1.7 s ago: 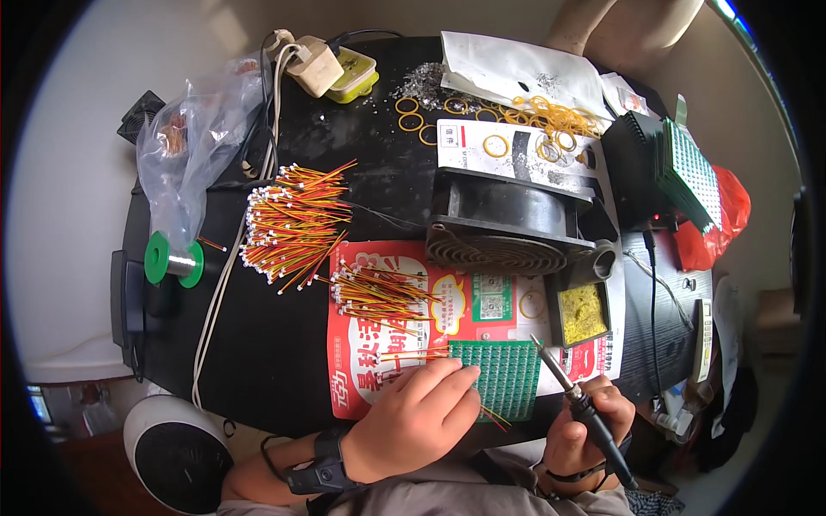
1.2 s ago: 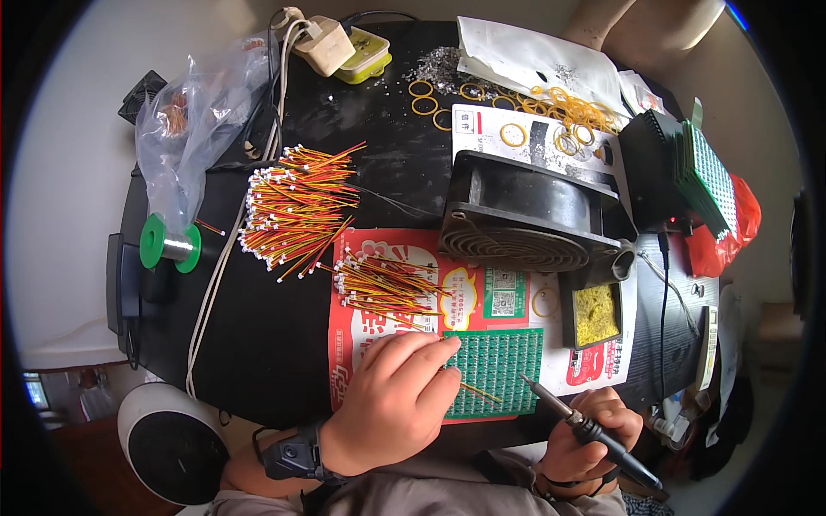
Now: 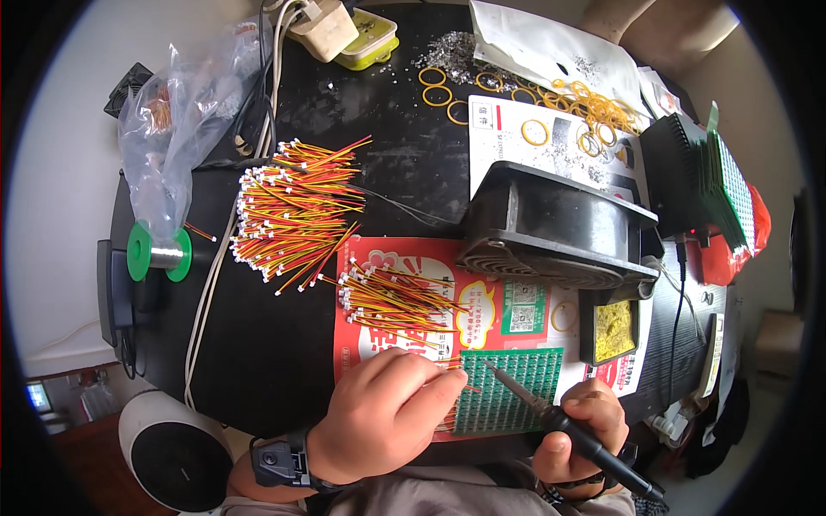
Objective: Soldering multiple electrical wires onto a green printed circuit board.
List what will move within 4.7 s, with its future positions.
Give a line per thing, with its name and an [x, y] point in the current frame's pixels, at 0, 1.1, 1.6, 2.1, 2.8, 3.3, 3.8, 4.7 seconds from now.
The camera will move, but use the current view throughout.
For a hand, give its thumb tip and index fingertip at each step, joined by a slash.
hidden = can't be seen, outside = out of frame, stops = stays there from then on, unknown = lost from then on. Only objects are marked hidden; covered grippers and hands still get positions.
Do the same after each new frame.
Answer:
red and yellow wire with white connector: [467, 387] [461, 359] [459, 360] [457, 359] [454, 362] [454, 362] [455, 360] hidden
right hand: [534, 435]/[573, 403] [532, 434]/[570, 401] [514, 430]/[563, 397] [536, 442]/[575, 403] [527, 439]/[569, 401] stops

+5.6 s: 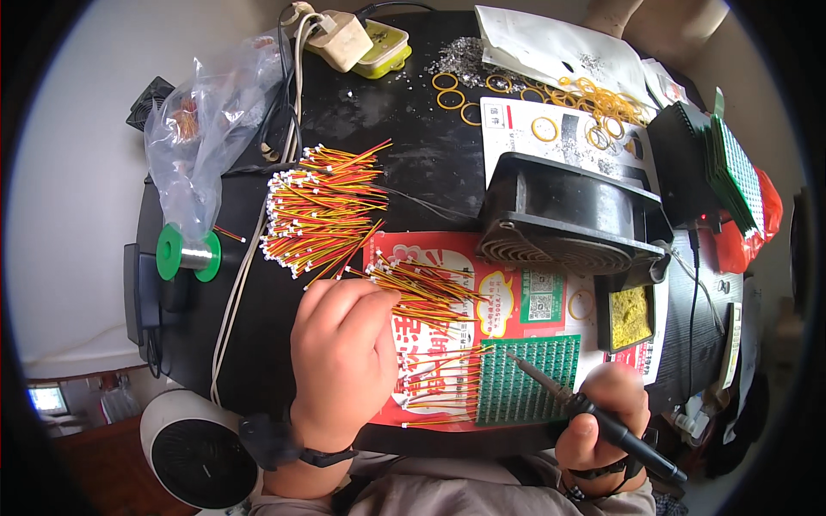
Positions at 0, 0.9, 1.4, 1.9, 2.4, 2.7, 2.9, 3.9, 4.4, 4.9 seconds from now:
red and yellow wire with white connector: hidden [414, 335] [397, 350] [489, 401] [476, 419] [498, 395] [494, 384] [477, 360] stops
left hand: [384, 313]/[394, 300] [376, 330]/[388, 319] [437, 368]/[433, 350] [465, 385]/[494, 375] [461, 391]/[481, 385] [463, 385]/[490, 370] [460, 382]/[491, 363] [461, 378]/[484, 364] stops
right hand: [565, 420]/[598, 392] [563, 431]/[604, 397] [564, 433]/[605, 396] [562, 432]/[603, 398] [559, 433]/[603, 398] [559, 433]/[602, 398] [558, 432]/[600, 398] [545, 427]/[590, 394] [538, 425]/[583, 392] unknown

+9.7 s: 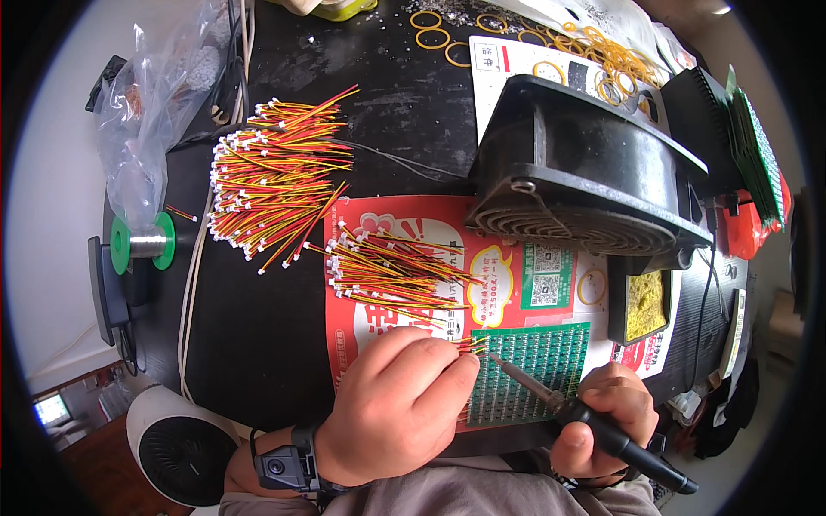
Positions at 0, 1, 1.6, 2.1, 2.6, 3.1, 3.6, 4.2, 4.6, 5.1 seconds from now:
red and yellow wire with white connector: hidden hidden [394, 297] [353, 300] [388, 365] [460, 411] [487, 396] [473, 366] [471, 359] [472, 359]
left hand: [448, 371]/[472, 358] [451, 372]/[471, 360] [338, 304]/[342, 292] [336, 310]/[332, 310] [414, 363]/[412, 360] [445, 380]/[461, 381] [448, 385]/[481, 375] [448, 384]/[471, 370] stops
right hand: [544, 430]/[593, 394] [552, 443]/[603, 400] [573, 427]/[611, 394] [569, 428]/[609, 394] [569, 433]/[609, 395] [563, 434]/[605, 396] [555, 436]/[602, 399] [553, 436]/[603, 398] [550, 432]/[599, 397] [541, 429]/[589, 395]

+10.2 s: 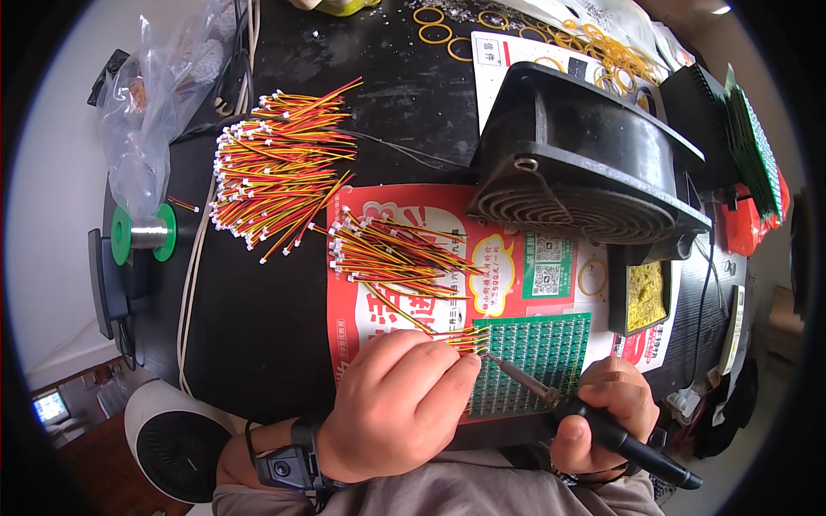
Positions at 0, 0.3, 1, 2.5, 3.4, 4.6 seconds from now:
black-handled soldering iron: [582, 413] [582, 412] [582, 414] [599, 413] stops
red and yellow wire with white connector: [470, 352] [470, 351] [470, 352] [441, 374] stops
red and yellow wire with white connector: hidden hidden hidden [404, 284] [404, 280] [364, 396]
left hand: [452, 372]/[470, 359] [452, 372]/[470, 359] [450, 373]/[472, 360] [359, 282]/[362, 275] [355, 287]/[362, 277] [437, 389]/[418, 375]
right hand: [545, 421]/[589, 390] [544, 421]/[589, 390] [542, 421]/[588, 390] [574, 411]/[607, 385] [570, 411]/[607, 384] [571, 424]/[610, 390]

